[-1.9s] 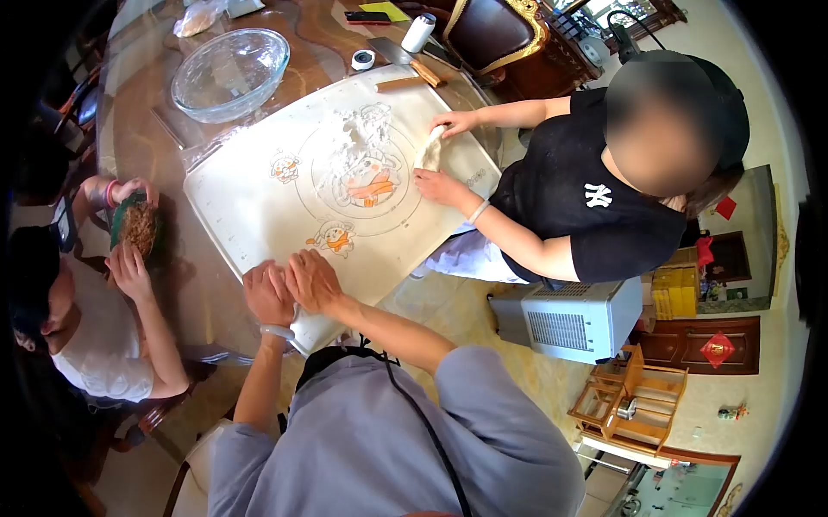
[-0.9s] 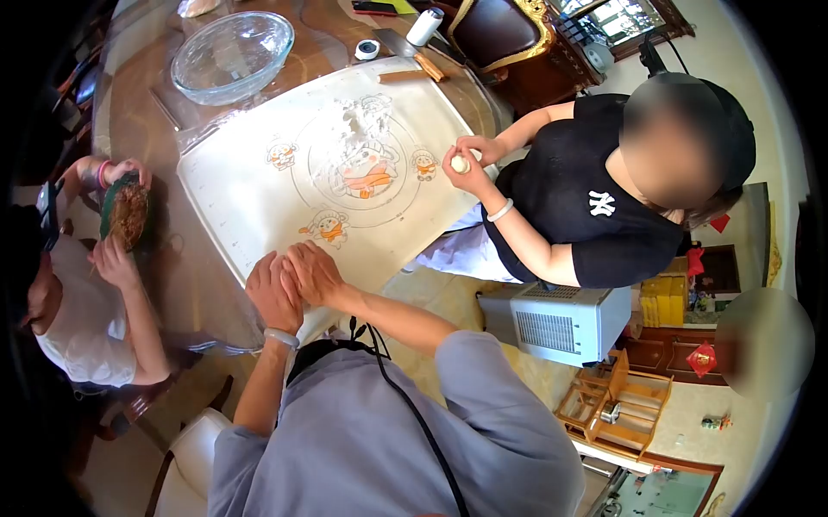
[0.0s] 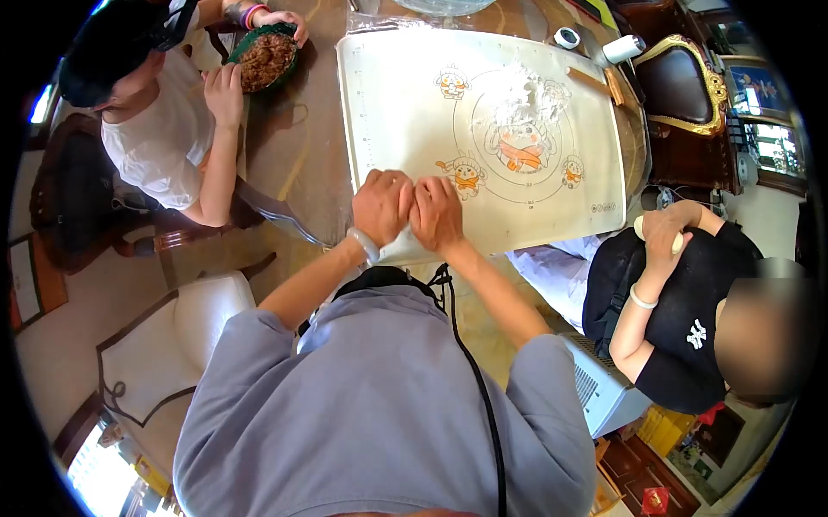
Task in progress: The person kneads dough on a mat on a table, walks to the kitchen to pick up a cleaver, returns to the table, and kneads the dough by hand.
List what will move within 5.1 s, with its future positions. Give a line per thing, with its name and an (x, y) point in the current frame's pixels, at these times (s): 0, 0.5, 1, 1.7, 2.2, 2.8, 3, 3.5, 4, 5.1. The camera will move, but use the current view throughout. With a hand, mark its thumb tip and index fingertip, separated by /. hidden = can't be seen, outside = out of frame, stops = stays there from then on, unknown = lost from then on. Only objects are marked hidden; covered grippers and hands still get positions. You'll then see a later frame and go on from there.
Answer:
large lump of white dough: (409, 222) (409, 192) (410, 190) (410, 187) (423, 197) (457, 161) (481, 171) (458, 168) (458, 177) (451, 215)
left hand: (410, 190)/(409, 185) (405, 155)/(398, 167) (398, 190)/(395, 176) (405, 198)/(392, 169) (411, 215)/(401, 183) (468, 168)/(465, 135) (474, 173)/(472, 161) (454, 151)/(448, 149) (457, 149)/(449, 155) (454, 194)/(453, 173)
right hand: (412, 197)/(415, 194) (418, 159)/(416, 150) (397, 194)/(400, 176) (431, 204)/(453, 178) (451, 207)/(460, 196) (501, 174)/(506, 169) (508, 146)/(506, 141) (468, 149)/(466, 144) (478, 150)/(471, 160) (453, 212)/(460, 198)

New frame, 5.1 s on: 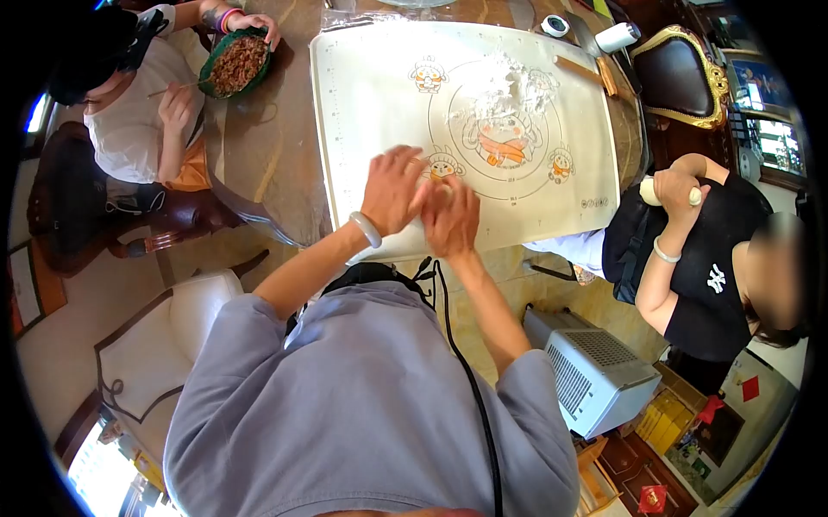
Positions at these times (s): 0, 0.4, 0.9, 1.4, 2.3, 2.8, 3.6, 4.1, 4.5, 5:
large lump of white dough: (424, 204) (422, 199) (420, 185) (394, 213) (388, 230) (395, 189) (381, 222) (361, 253) (373, 183) (402, 167)
left hand: (426, 182)/(425, 161) (422, 169)/(416, 171) (420, 153)/(417, 150) (391, 190)/(389, 177) (385, 192)/(379, 192) (389, 164)/(381, 178) (345, 191)/(326, 170) (338, 214)/(331, 192) (338, 163)/(344, 156) (397, 137)/(389, 147)
right hand: (426, 201)/(435, 186) (433, 180)/(434, 169) (428, 176)/(433, 160) (396, 181)/(398, 184) (391, 184)/(396, 188) (400, 161)/(404, 168) (389, 249)/(386, 212) (384, 271)/(376, 246) (390, 179)/(395, 168) (405, 124)/(409, 125)

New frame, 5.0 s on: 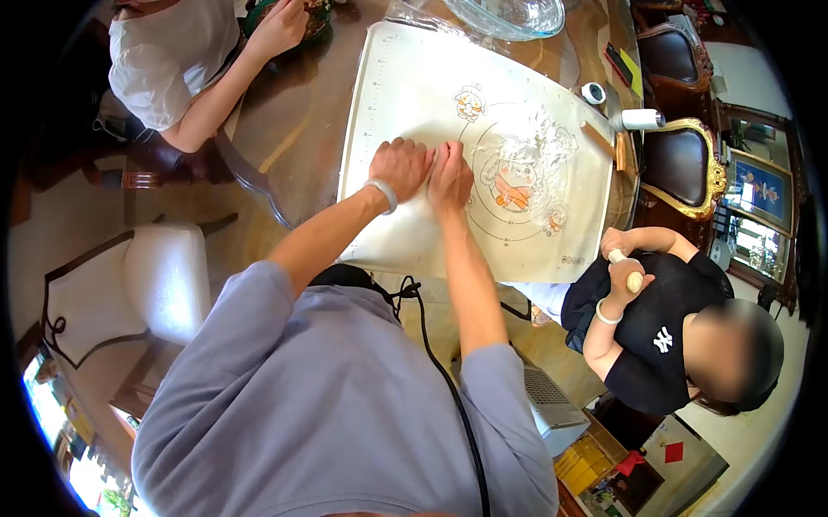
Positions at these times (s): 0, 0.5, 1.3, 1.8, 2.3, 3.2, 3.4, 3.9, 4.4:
large lump of white dough: (424, 185) (428, 185) (432, 176) (415, 215) (421, 186) (426, 188) (412, 225) (415, 202) (395, 247)
left hand: (429, 155)/(416, 161) (424, 167)/(430, 153) (437, 149)/(422, 167) (425, 192)/(424, 180) (434, 153)/(420, 161) (436, 156)/(431, 156) (424, 197)/(417, 187) (430, 166)/(417, 171) (405, 225)/(408, 207)
right hand: (443, 146)/(445, 147) (448, 162)/(441, 167) (449, 145)/(454, 143) (424, 186)/(431, 172) (443, 157)/(440, 154) (440, 160)/(426, 172) (422, 195)/(424, 193) (432, 161)/(438, 165) (404, 232)/(409, 220)

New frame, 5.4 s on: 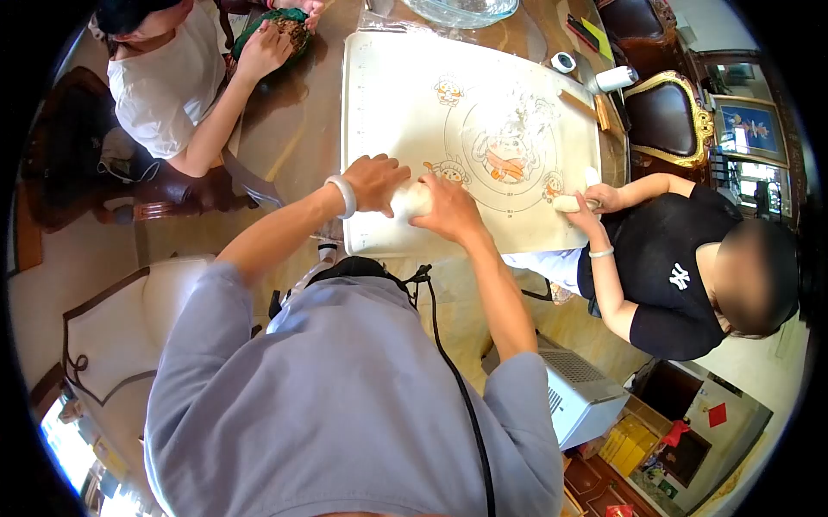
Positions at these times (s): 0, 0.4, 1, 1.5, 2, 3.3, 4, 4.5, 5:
large lump of white dough: (411, 200) (418, 169) (419, 165) (421, 163) (424, 183) (412, 166) (411, 177) (411, 198) (416, 189)
left hand: (388, 214)/(402, 180) (399, 183)/(407, 160) (420, 147)/(417, 137) (402, 180)/(427, 134) (416, 184)/(417, 151) (415, 145)/(408, 147) (412, 149)/(402, 153) (414, 175)/(408, 169) (416, 200)/(413, 163)
right hand: (415, 221)/(424, 178) (436, 189)/(448, 167) (436, 148)/(433, 136) (416, 187)/(437, 132) (434, 174)/(447, 157) (427, 141)/(425, 157) (421, 146)/(420, 151) (423, 172)/(427, 165) (425, 181)/(434, 162)

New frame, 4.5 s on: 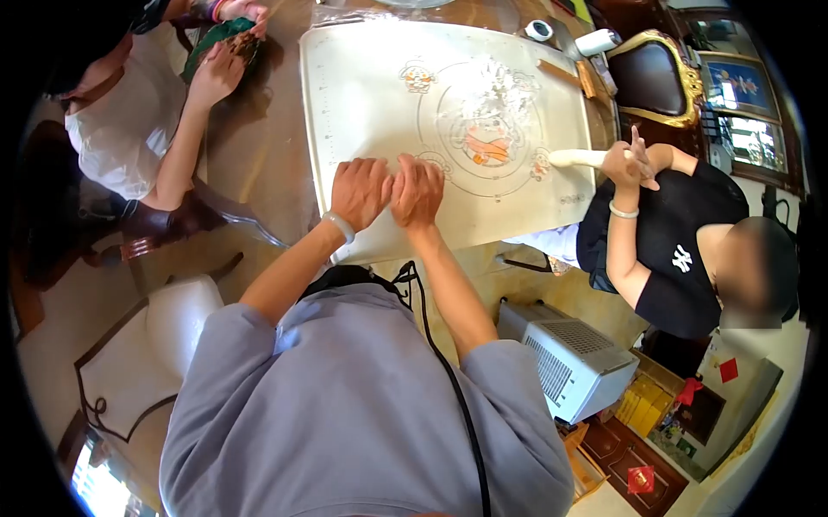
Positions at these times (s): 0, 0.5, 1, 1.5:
large lump of white dough: (389, 200) (392, 191) (389, 179) (385, 179)
left hand: (389, 176)/(382, 170) (394, 203)/(386, 165) (383, 210)/(371, 156) (358, 221)/(354, 165)
right hand: (398, 172)/(401, 163) (401, 181)/(408, 159) (399, 196)/(420, 160) (397, 208)/(418, 160)

